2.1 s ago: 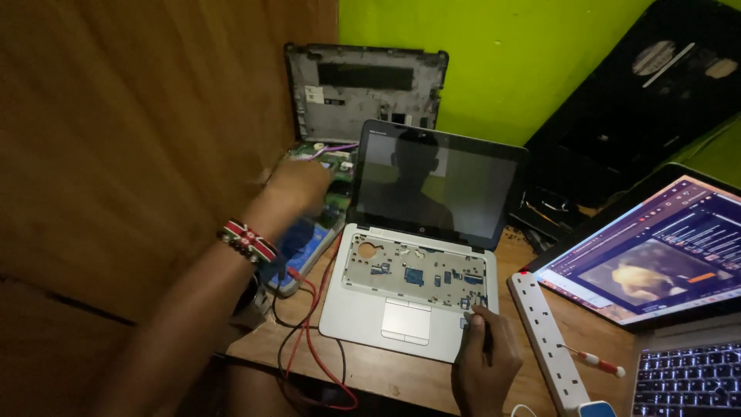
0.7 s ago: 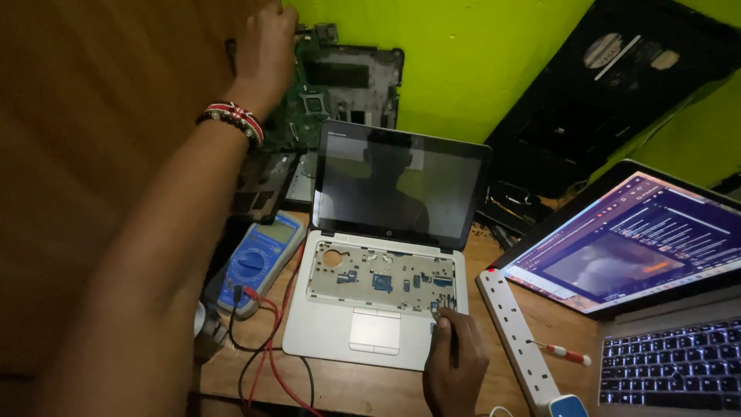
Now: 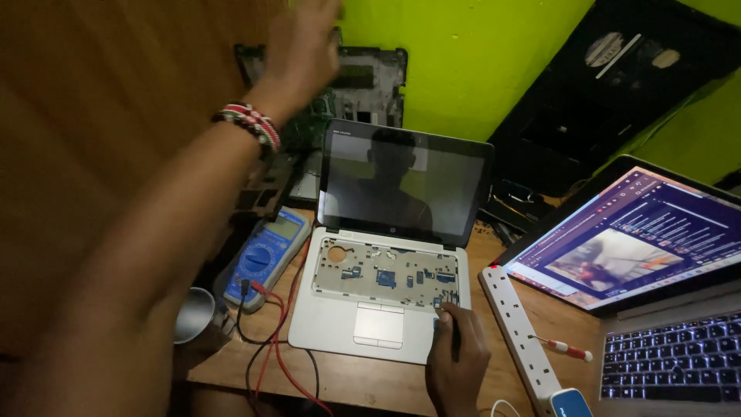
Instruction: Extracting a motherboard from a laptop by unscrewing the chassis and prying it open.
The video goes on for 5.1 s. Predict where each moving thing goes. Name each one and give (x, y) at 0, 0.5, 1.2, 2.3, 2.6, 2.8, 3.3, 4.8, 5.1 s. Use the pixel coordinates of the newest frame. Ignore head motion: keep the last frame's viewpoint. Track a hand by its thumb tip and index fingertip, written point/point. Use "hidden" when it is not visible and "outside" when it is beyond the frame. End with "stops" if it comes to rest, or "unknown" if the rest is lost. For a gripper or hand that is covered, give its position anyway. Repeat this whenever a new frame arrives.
silver HP laptop: (384, 279) (384, 278) (387, 279) (389, 273) (389, 274) (389, 275) (391, 281) (397, 294) (402, 303)
black tweezers: (454, 329) (448, 330) (467, 327) hidden hidden hidden hidden (486, 382) (506, 398)
left hand: (334, 42)/(355, 27) (408, 138)/(404, 140) (392, 228)/(410, 218) (379, 288)/(403, 276) (382, 291)/(402, 277) (381, 292)/(402, 279) (368, 328)/(393, 319) (301, 325)/(301, 295) (316, 305)/(303, 281)
right hand: (447, 315)/(439, 307) (443, 317)/(438, 307) (468, 315)/(463, 304) (414, 314)/(414, 285) (405, 319)/(405, 305) (403, 318)/(402, 317) (392, 412)/(386, 406) (475, 363)/(510, 349) (504, 359)/(544, 350)

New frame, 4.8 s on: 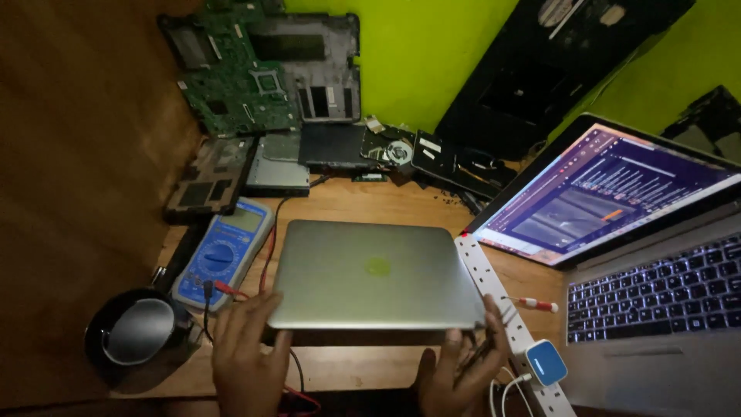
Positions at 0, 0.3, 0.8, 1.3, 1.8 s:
silver HP laptop: (375, 276) (382, 285) (382, 250) (368, 248) (360, 275)
blue motherboard: hidden hidden (382, 272) (379, 283) (375, 299)
black tweezers: (475, 353) (497, 367) (468, 298) (454, 281) (443, 286)
left hand: (278, 324)/(275, 293) (292, 302)/(276, 280) (283, 237)/(267, 221) (300, 251)/(268, 226) (302, 270)/(274, 246)
right hand: (462, 336)/(494, 317) (492, 330)/(529, 315) (465, 281)/(487, 257) (447, 277)/(454, 249) (432, 282)/(439, 259)

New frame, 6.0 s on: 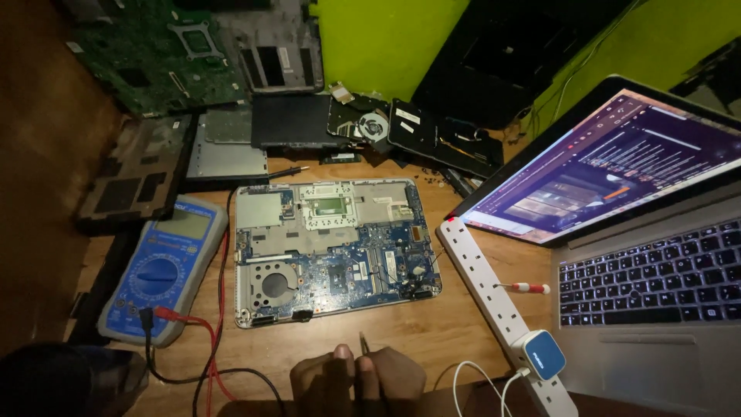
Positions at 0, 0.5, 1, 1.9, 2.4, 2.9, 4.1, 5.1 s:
blue motherboard: (353, 272) (353, 272) (353, 272) (353, 272) (353, 272) (353, 272) (364, 276) (372, 269)
black tweezers: (368, 356) (370, 357) (434, 308) (434, 324) (441, 335) (440, 335) (442, 337) (443, 341)
left hand: (362, 361)/(347, 344) (352, 345)/(335, 359) (346, 344)/(335, 393) (347, 345)/(352, 397) (257, 278)/(261, 252) (246, 269)/(264, 257) (336, 298)/(298, 245) (361, 321)/(337, 237)
right hand: (367, 357)/(372, 379) (356, 369)/(348, 354) (425, 304)/(427, 280) (431, 304)/(443, 297) (428, 306)/(442, 297) (429, 306)/(442, 297) (433, 307)/(442, 300) (437, 309)/(446, 300)

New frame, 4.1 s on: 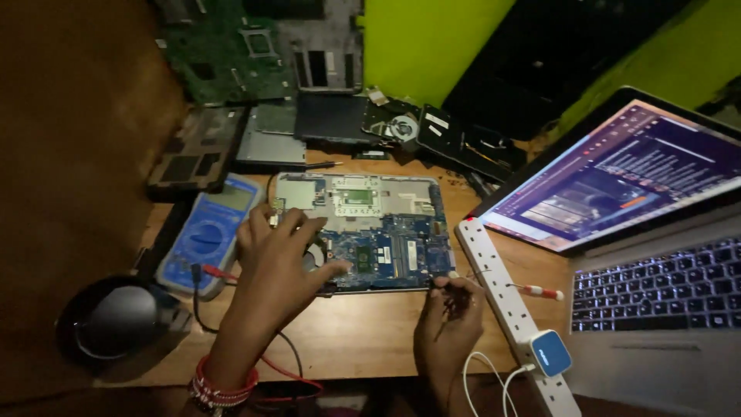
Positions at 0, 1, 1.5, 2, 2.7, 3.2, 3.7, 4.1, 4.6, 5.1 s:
blue motherboard: (377, 254) (386, 245) (392, 204) (338, 90) (312, 72) (367, 106) (371, 107) stops
black tweezers: (445, 316) (446, 320) (445, 320) (441, 314) (427, 180) (407, 189) (406, 192) stops
left hand: (351, 270)/(320, 222) (371, 292)/(356, 214) (369, 251)/(328, 173) (277, 179)/(340, 160) (273, 162)/(358, 182) (303, 179)/(360, 173) (305, 178)/(361, 173) (308, 180)/(360, 175) (306, 179)/(362, 176) (309, 181)/(363, 180)
right hand: (439, 288)/(447, 282) (443, 291)/(451, 283) (442, 290)/(451, 283) (437, 289)/(449, 281) (416, 147)/(409, 137) (376, 167)/(372, 189) (373, 164)/(368, 195) (372, 167)/(366, 192) (372, 170)/(369, 196) (373, 167)/(363, 190)

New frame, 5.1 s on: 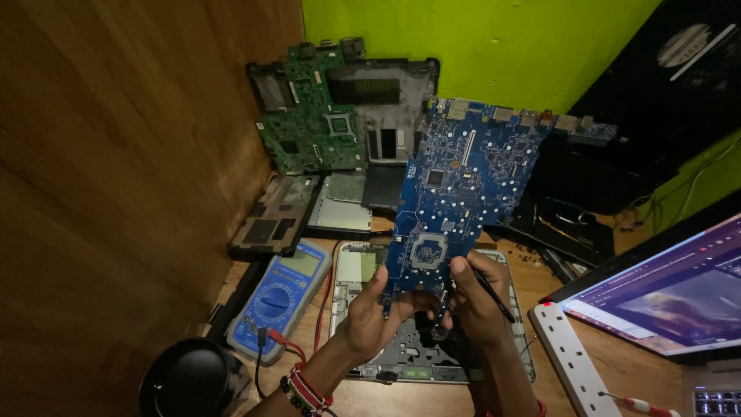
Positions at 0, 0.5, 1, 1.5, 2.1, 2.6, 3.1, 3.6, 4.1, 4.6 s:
blue motherboard: (456, 199) (433, 203) (434, 203) (412, 192) (395, 182) (404, 184) (440, 205) (434, 205) (417, 220) (419, 223)
black tweezers: (490, 293) (484, 278) (485, 281) (504, 281) (491, 273) (494, 276) (496, 287) stops
left hand: (384, 265)/(438, 265) (387, 262)/(446, 263) (385, 262)/(448, 264) (360, 239)/(423, 253) (354, 248)/(411, 249) (360, 252)/(401, 228) (376, 267)/(416, 247) (374, 260)/(415, 244) (362, 249)/(415, 244) (362, 249)/(410, 243)
right hand: (454, 258)/(439, 277) (452, 250)/(430, 264) (452, 253)/(437, 273) (486, 238)/(452, 221) (461, 242)/(437, 243) (466, 244)/(442, 245) (455, 254)/(450, 253) (457, 253)/(455, 254) (445, 265)/(441, 266) (444, 268)/(447, 275)

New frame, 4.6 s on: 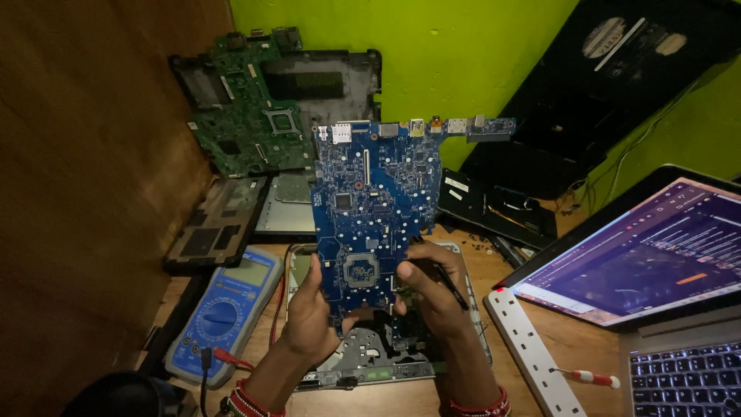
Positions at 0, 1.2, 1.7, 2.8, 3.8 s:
blue motherboard: (370, 224) (350, 209) (351, 207) (395, 223) (334, 198)
black tweezers: (448, 284) (444, 269) (454, 276) hidden hidden
left hand: (313, 255)/(365, 244) (300, 243)/(354, 232) (303, 246)/(356, 232) (360, 263)/(392, 276) (296, 257)/(343, 230)
right hand: (398, 268)/(401, 275) (422, 238)/(402, 224) (454, 237)/(420, 213) (375, 262)/(371, 261) (416, 243)/(411, 242)

